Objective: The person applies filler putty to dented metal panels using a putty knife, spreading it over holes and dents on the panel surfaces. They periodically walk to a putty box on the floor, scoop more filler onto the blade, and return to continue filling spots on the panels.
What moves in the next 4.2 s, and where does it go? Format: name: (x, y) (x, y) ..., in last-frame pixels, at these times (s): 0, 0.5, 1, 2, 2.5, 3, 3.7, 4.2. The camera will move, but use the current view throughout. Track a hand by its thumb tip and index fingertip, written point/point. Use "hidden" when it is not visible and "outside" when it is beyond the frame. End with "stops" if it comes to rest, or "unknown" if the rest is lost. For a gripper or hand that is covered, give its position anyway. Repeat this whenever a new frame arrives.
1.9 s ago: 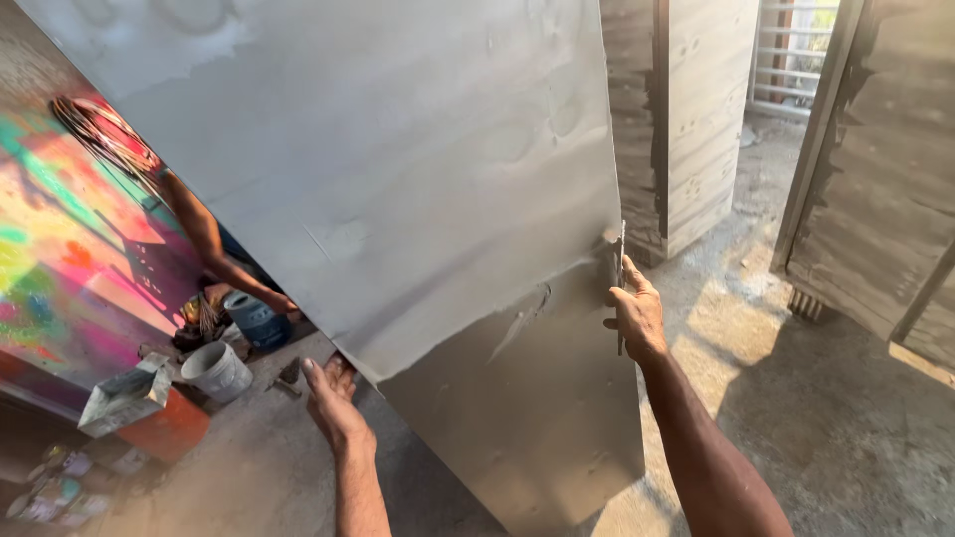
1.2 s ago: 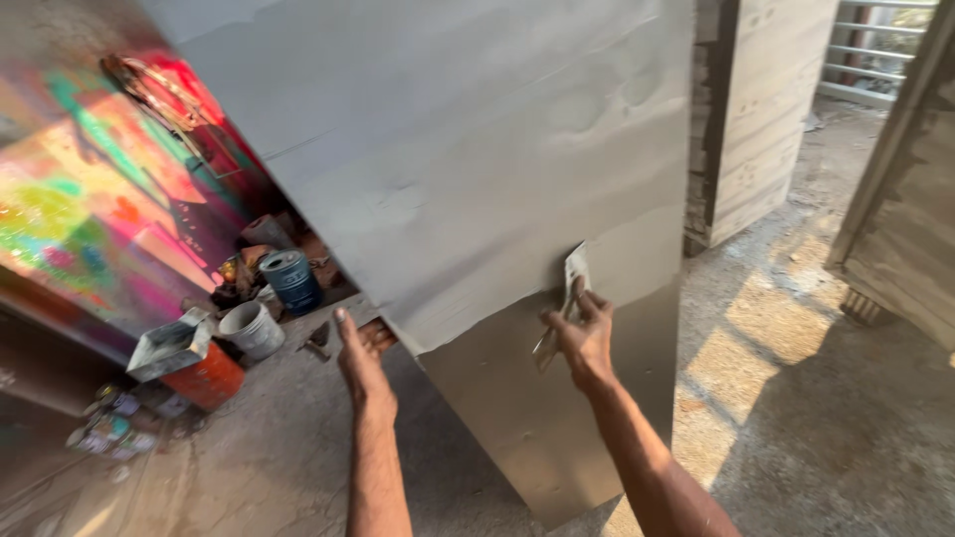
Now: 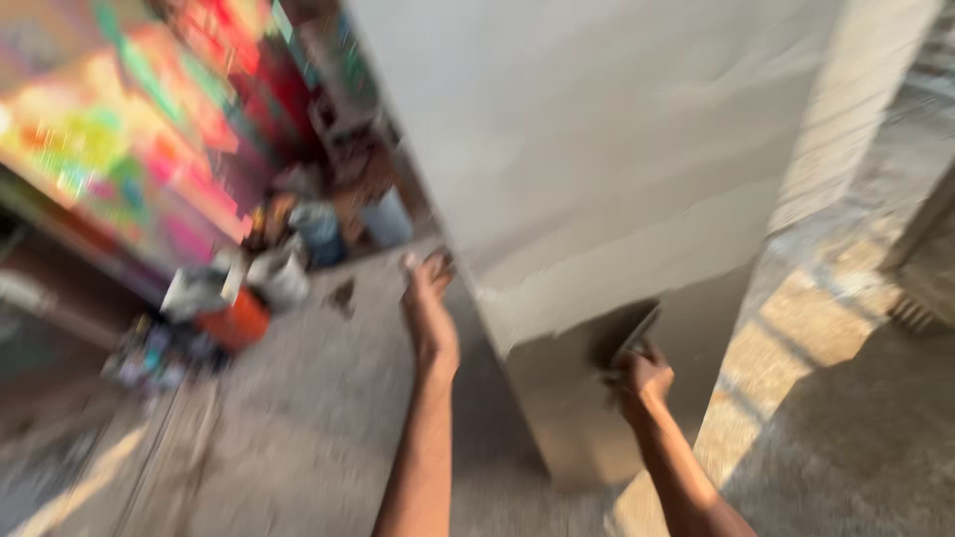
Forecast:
wide metal putty knife: (636, 337) (765, 203) (676, 240) (615, 367) (674, 302) (675, 305) (688, 302) (562, 347)
left hand: (408, 263)/(439, 254) (402, 253)/(432, 251) (405, 247)/(434, 288) (426, 322)/(453, 312) (447, 334)/(463, 333) (438, 337)/(454, 338) (440, 331)/(464, 334) (430, 327)/(467, 336)
right hand: (623, 348)/(636, 321) (754, 212)/(778, 175) (666, 260)/(679, 224) (615, 401)/(605, 360) (645, 318)/(668, 278) (666, 338)/(678, 300) (661, 312)/(679, 284) (527, 356)/(567, 324)

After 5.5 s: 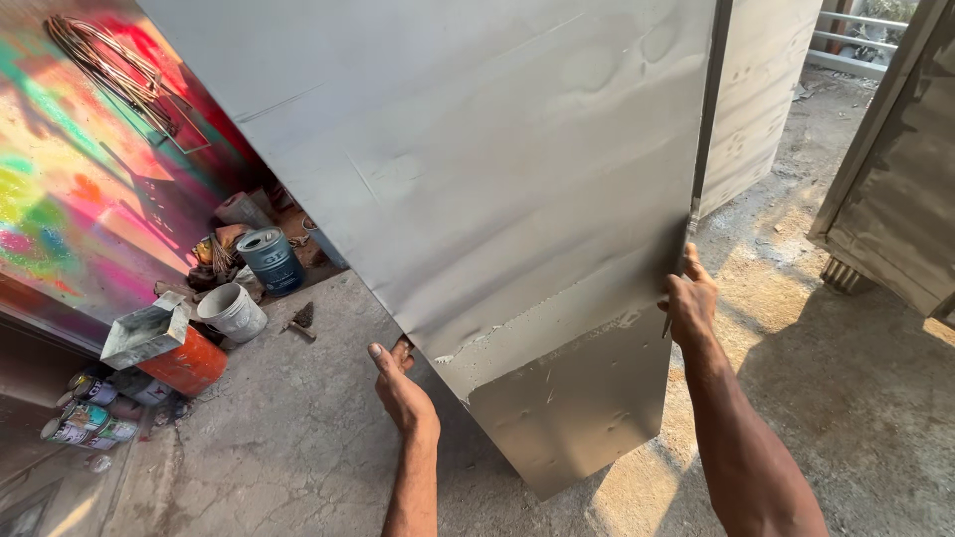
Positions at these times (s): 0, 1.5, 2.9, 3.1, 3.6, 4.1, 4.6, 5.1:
wide metal putty knife: (685, 257) (649, 372) (549, 384) (506, 403) (450, 446) (608, 427) (658, 365) (686, 269)
left hand: (375, 349)/(403, 342) (407, 388)/(429, 375) (397, 387)/(437, 384) (400, 390)/(438, 389) (404, 409)/(440, 395) (565, 480)/(549, 448) (524, 421)/(517, 407) (520, 417)/(474, 411)
right hand: (665, 273)/(693, 228) (623, 391)/(641, 355) (518, 396)/(548, 362) (472, 414)/(512, 376) (427, 475)/(446, 437) (632, 440)/(619, 424) (655, 390)/(656, 362) (677, 274)/(674, 253)

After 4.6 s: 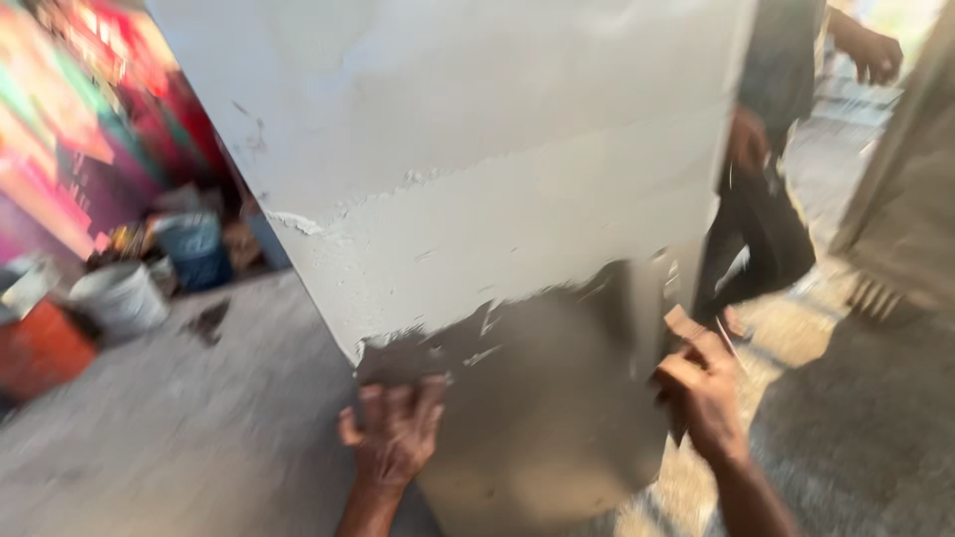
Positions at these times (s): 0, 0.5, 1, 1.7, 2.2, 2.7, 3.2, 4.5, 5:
wide metal putty knife: (670, 321) (728, 118) (669, 138) (314, 271) (599, 347) (618, 302) (623, 282) (417, 345) (360, 454)
left hand: (446, 392)/(435, 358) (438, 381)/(360, 357) (441, 383)/(364, 351) (445, 393)/(358, 352) (439, 399)/(382, 373) (440, 400)/(389, 399) (413, 414)/(377, 394) (411, 451)/(409, 409) (412, 478)/(418, 444)
right hand: (665, 360)/(665, 321) (716, 119)/(708, 99) (653, 155)/(664, 110) (293, 304)/(312, 262) (600, 403)/(571, 355) (583, 347)/(594, 291) (616, 305)/(625, 261) (359, 370)/(410, 321) (381, 475)/(376, 417)

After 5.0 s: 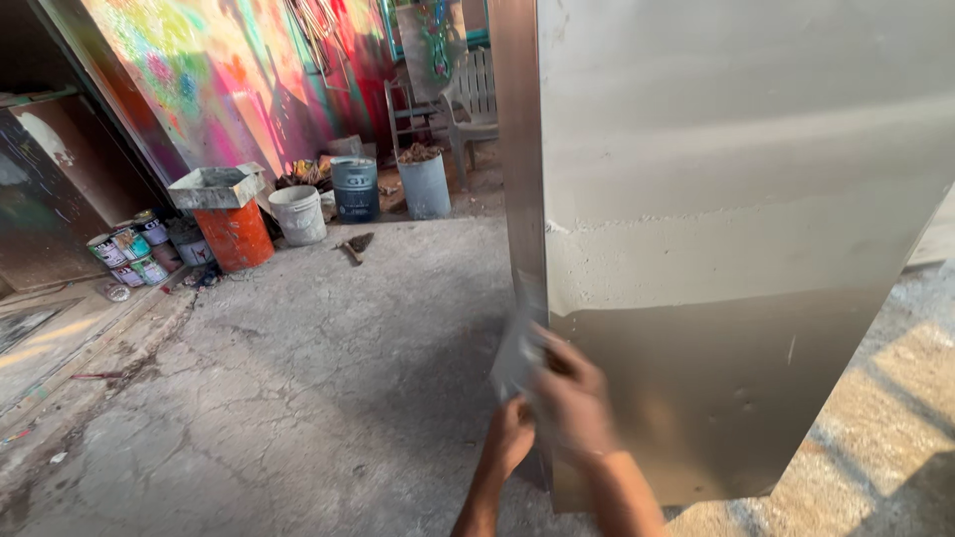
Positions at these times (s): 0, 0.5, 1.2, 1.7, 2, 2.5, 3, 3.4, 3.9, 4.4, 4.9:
wide metal putty knife: (519, 355) (782, 342) (907, 212) (659, 249) (535, 264) (732, 383) (775, 344) (789, 391) (853, 333) (732, 341) (589, 355)
left hand: (551, 395)/(559, 371) (543, 329)/(538, 310) (565, 352)/(546, 316) (563, 367)/(559, 310) (569, 367)/(539, 327) (558, 360)/(519, 333) (580, 385)/(509, 351) (569, 364)/(521, 331) (527, 309)/(518, 305) (518, 304)/(519, 309) (489, 287)/(514, 313)
right hand: (538, 374)/(535, 331) (754, 355)/(783, 317) (880, 216)/(909, 179) (647, 264)/(665, 233) (517, 295)/(535, 273) (717, 423)/(711, 372) (737, 366)/(740, 322) (777, 390)/(770, 354) (827, 345)/(864, 298) (695, 354)/(730, 319) (533, 355)/(589, 323)

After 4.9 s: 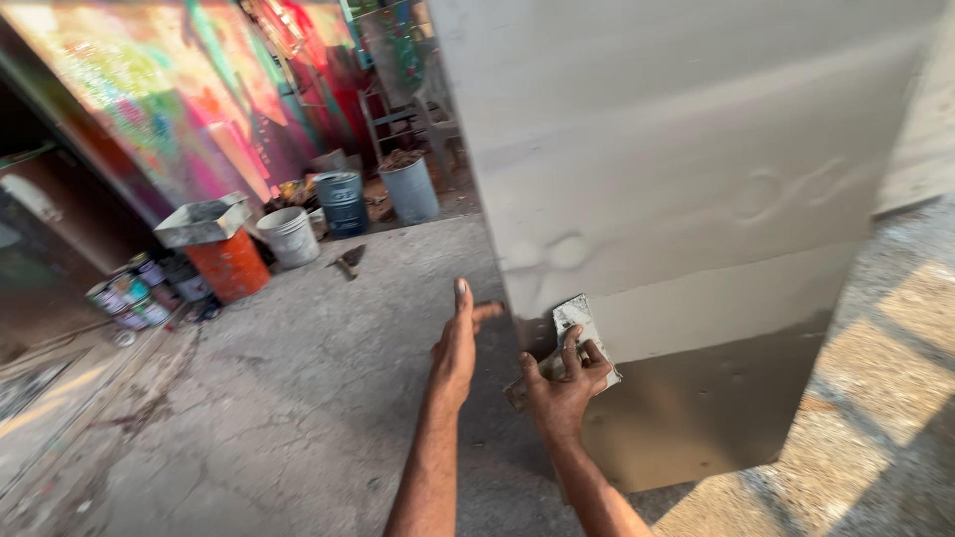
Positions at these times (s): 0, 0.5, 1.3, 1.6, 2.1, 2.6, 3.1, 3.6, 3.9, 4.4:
wide metal putty knife: (575, 343) (501, 378) (860, 308) (844, 256) (624, 319) (516, 411) (749, 391) (744, 389) (736, 424) (743, 371)
left hand: (460, 289)/(496, 310) (438, 294)/(470, 292) (464, 278)/(480, 275) (472, 272)/(482, 280) (480, 269)/(492, 279) (464, 266)/(492, 269) (501, 368)/(505, 358) (484, 398)/(492, 383) (485, 403)/(493, 377) (489, 396)/(506, 380)
right hand: (518, 350)/(571, 311) (462, 401)/(490, 354) (829, 301)/(839, 288) (821, 276)/(851, 234) (614, 346)/(634, 307) (512, 438)/(511, 401) (740, 417)/(721, 381) (717, 416)/(709, 382) (717, 452)/(710, 417) (743, 395)/(765, 358)

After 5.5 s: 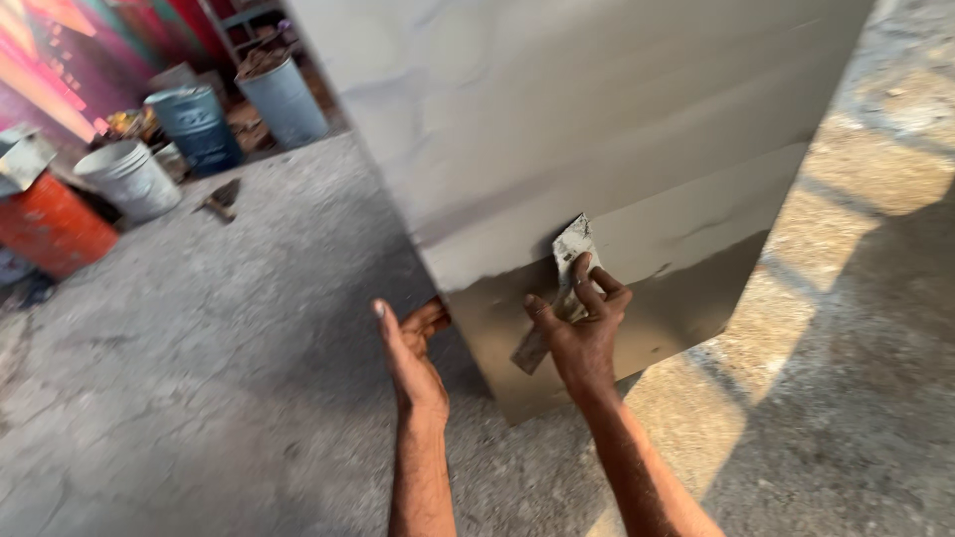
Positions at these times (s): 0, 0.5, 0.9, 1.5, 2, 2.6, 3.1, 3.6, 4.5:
wide metal putty knife: (567, 276) (451, 328) (618, 372) (786, 222) (736, 181) (412, 345) (680, 373) (701, 263) (683, 300)
left hand: (371, 308)/(441, 298) (240, 348)/(340, 293) (336, 305)/(412, 279) (364, 285)/(397, 272) (372, 282)/(413, 261) (227, 345)/(281, 272) (389, 298)/(411, 261) (408, 340)/(412, 322) (338, 311)/(376, 310)
right hand: (528, 302)/(575, 259) (393, 359)/(448, 311) (609, 364)/(606, 355) (768, 244)/(797, 206) (723, 211)/(733, 172) (415, 395)/(420, 344) (665, 413)/(685, 358) (685, 293)/(670, 261) (671, 333)/(680, 289)

